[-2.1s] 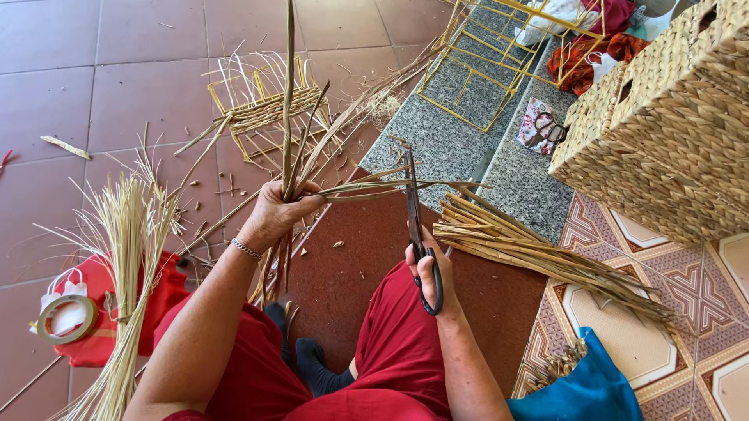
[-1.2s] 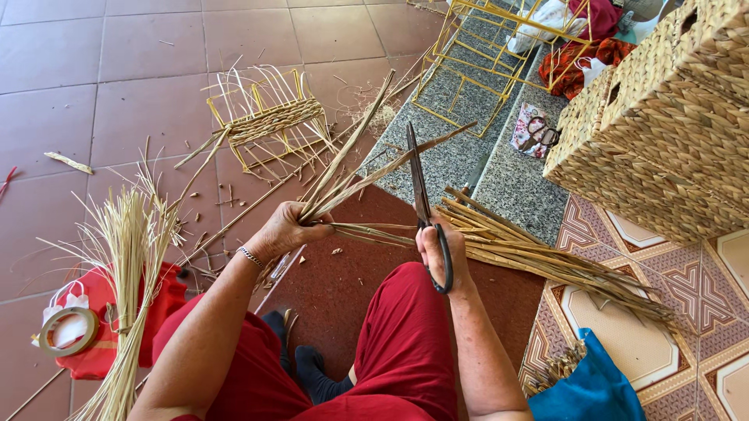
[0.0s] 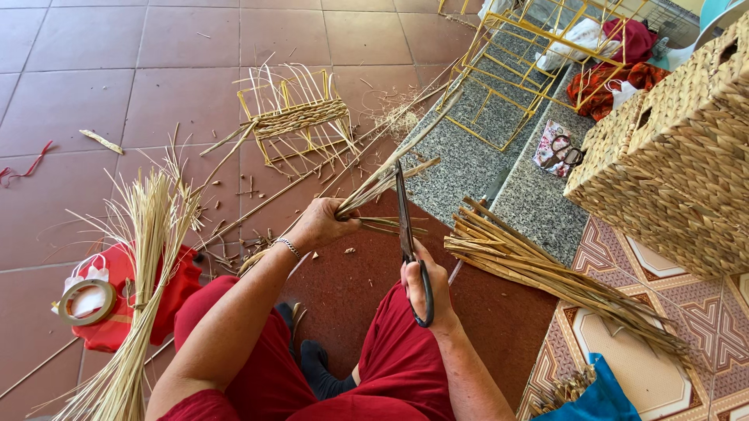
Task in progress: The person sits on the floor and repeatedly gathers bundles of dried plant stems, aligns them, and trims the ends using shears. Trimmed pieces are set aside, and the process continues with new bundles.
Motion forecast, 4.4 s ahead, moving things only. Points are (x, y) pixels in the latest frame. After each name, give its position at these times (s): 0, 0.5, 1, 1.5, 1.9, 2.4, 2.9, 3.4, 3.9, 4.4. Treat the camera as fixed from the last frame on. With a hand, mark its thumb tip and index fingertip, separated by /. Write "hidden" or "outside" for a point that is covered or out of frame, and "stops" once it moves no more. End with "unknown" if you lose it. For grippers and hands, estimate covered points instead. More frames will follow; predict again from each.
large black shears: (408, 246) (417, 244) (442, 222) (484, 267) (482, 352) (473, 358) (467, 352) stops
bundle of dried brown stems: (345, 208) (347, 212) (346, 216) (310, 185) (292, 162) (296, 167) (382, 296) (404, 199) (325, 190) (354, 179)
left hand: (356, 225)/(353, 224) (357, 228)/(351, 226) (354, 230)/(348, 232) (334, 176)/(332, 175) (302, 145)/(315, 158) (309, 152)/(324, 158) (404, 304)/(404, 295) (376, 218)/(372, 180) (314, 135)/(320, 126) (371, 189)/(374, 186)
right hand: (412, 263)/(404, 234) (422, 258)/(406, 234) (437, 241)/(434, 211) (472, 282)/(482, 268) (475, 367)/(492, 353) (463, 359)/(479, 351) (379, 238)/(354, 243) (396, 192)/(393, 187) (323, 225)/(318, 220) (432, 119)/(416, 97)

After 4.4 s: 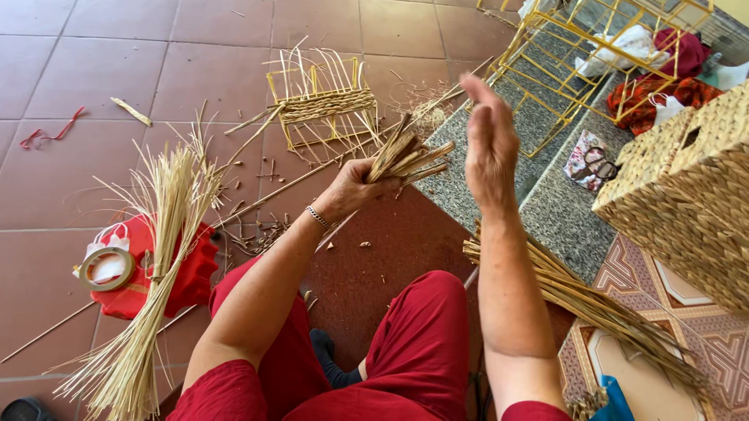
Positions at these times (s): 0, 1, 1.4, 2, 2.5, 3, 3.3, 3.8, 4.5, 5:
large black shears: (480, 380) (480, 380) (480, 380) (480, 365) (488, 365) (507, 345) (485, 278) (463, 220) (468, 227) (499, 223)
bundle of dried brown stems: (380, 171) (346, 155) (299, 156) (312, 170) (344, 175) (364, 204) (376, 210) (384, 217) stops
left hand: (397, 182)/(400, 179) (364, 144)/(366, 137) (303, 115)/(305, 120) (319, 134)/(322, 135) (357, 144)/(358, 145) (393, 171)/(393, 171) (406, 183)/(403, 187) (417, 198)/(413, 200) (420, 203)/(418, 205) (415, 208)/(413, 209)
right hand: (476, 115)/(459, 91) (487, 328)/(493, 323) (485, 402)/(503, 391) (479, 389)/(497, 379) (473, 394)/(496, 378) (492, 350)/(481, 342) (475, 288)/(453, 261) (455, 239)/(435, 212) (456, 241)/(431, 217) (498, 233)/(454, 221)

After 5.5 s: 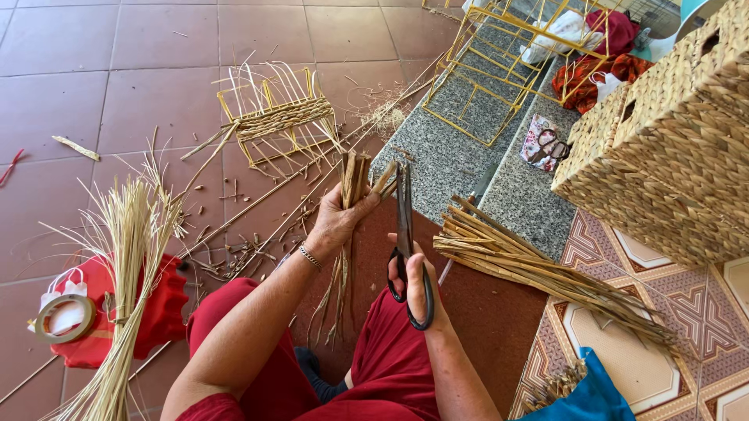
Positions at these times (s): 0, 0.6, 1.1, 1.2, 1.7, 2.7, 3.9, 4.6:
bundle of dried brown stems: (348, 228) (349, 234) (350, 226) (347, 230) (355, 228) (351, 230) (358, 234) (376, 226)
left hand: (375, 200)/(370, 196) (383, 215)/(379, 213) (371, 195)/(368, 188) (372, 195)/(372, 185) (382, 210)/(383, 201) (374, 202)/(376, 190) (383, 214)/(387, 199) (390, 225)/(386, 217)
right hand: (421, 257)/(393, 235) (417, 245)/(397, 234) (412, 258)/(387, 242) (409, 256)/(387, 240) (411, 248)/(398, 228) (405, 257)/(386, 242) (407, 266)/(398, 239) (397, 255)/(401, 241)

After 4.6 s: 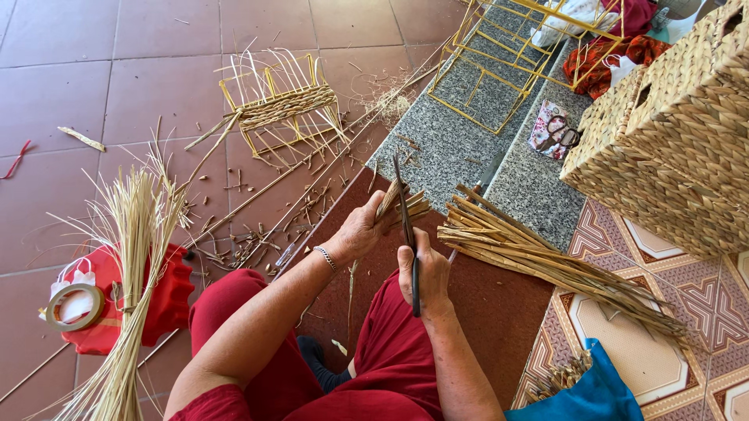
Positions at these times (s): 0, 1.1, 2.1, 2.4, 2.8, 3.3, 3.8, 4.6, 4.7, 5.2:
large black shears: (410, 237) (474, 350) (456, 349) stops
bundle of dried brown stems: (382, 215) (312, 164) (399, 215) (472, 221) (571, 305) (554, 318) (549, 314) stops
bundle of dried brown stems: hidden hidden hidden hidden hidden hidden hidden (488, 243) (472, 253) (418, 316)
left hand: (396, 214)/(392, 206) (318, 140)/(322, 139) (366, 183)/(365, 182) (408, 162)/(408, 162) (461, 253)/(452, 252) (433, 258)/(430, 252) (435, 259)/(436, 253) (428, 240)/(428, 236) (415, 233)/(419, 232) (393, 255)/(393, 262)
right hand: (404, 245)/(408, 231) (468, 361)/(485, 343) (415, 289)/(476, 243) (503, 258)/(506, 236) (601, 321)/(595, 317) (577, 344)/(573, 321) (484, 251)/(483, 222) (469, 233)/(464, 228) (456, 246)/(448, 237) (457, 266)/(462, 262)

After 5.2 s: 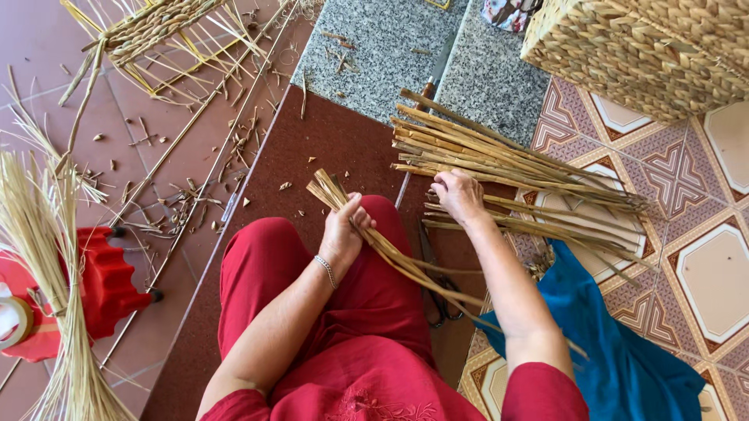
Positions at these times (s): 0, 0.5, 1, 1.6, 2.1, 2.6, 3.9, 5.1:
large black shears: (434, 278) (434, 278) (434, 278) (434, 278) (439, 277) (461, 273) (310, 229) (322, 233)
bundle of dried brown stems: (392, 255) (388, 247) (347, 200) (254, 218) (219, 214) (167, 217) (265, 235) (275, 231)
left hand: (354, 193)/(355, 200) (355, 196)/(370, 191) (296, 168)/(311, 161) (160, 173)/(175, 164) (91, 198)/(98, 184) (129, 197)/(121, 191) (277, 201)/(287, 196) (291, 202)/(297, 198)
right hand: (431, 187)/(436, 181) (411, 165)/(413, 164) (354, 197)/(358, 174) (442, 268)/(453, 263) (437, 299)/(453, 279) (454, 277)/(468, 261) (322, 237)/(309, 223) (334, 248)/(321, 216)

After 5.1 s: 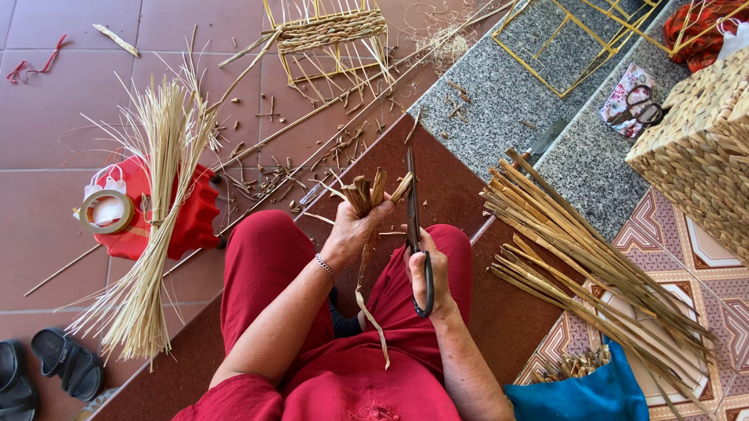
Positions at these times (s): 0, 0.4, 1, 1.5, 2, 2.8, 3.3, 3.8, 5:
large black shears: (414, 236) (424, 236) (406, 249) (413, 241) (422, 241) (412, 244) (432, 235) (428, 236) (483, 233)
bundle of dried brown stems: (365, 225) (368, 222) (367, 216) (376, 219) (377, 216) (383, 222) (380, 216) (385, 234) (381, 227)
left hand: (388, 206)/(391, 205) (384, 201)/(388, 204) (380, 198)/(380, 189) (392, 211)/(397, 205) (391, 206)/(396, 205) (390, 220)/(400, 211) (393, 215)/(393, 188) (399, 211)/(403, 223) (406, 235)/(409, 223)
right hand: (416, 253)/(406, 227) (428, 258)/(410, 230) (410, 268)/(403, 234) (413, 261)/(413, 227) (426, 264)/(406, 238) (405, 264)/(417, 229) (432, 253)/(421, 233) (391, 261)/(414, 232) (457, 249)/(482, 230)

